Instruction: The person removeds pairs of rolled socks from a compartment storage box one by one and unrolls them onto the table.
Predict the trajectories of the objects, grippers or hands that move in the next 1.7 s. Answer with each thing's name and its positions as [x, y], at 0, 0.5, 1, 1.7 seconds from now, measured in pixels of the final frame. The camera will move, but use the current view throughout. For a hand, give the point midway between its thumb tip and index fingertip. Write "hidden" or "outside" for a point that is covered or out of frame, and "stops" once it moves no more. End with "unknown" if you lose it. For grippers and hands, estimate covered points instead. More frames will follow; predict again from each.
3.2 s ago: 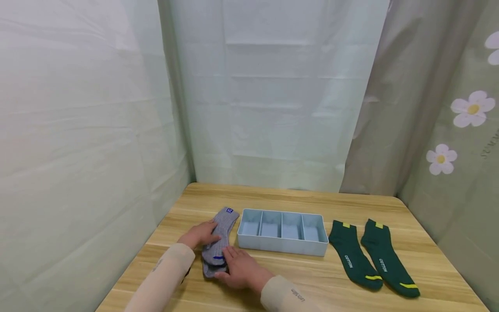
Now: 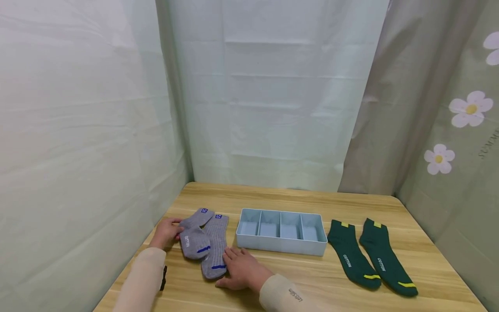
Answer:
left hand: [172, 227] [175, 224] [188, 239] [185, 248]

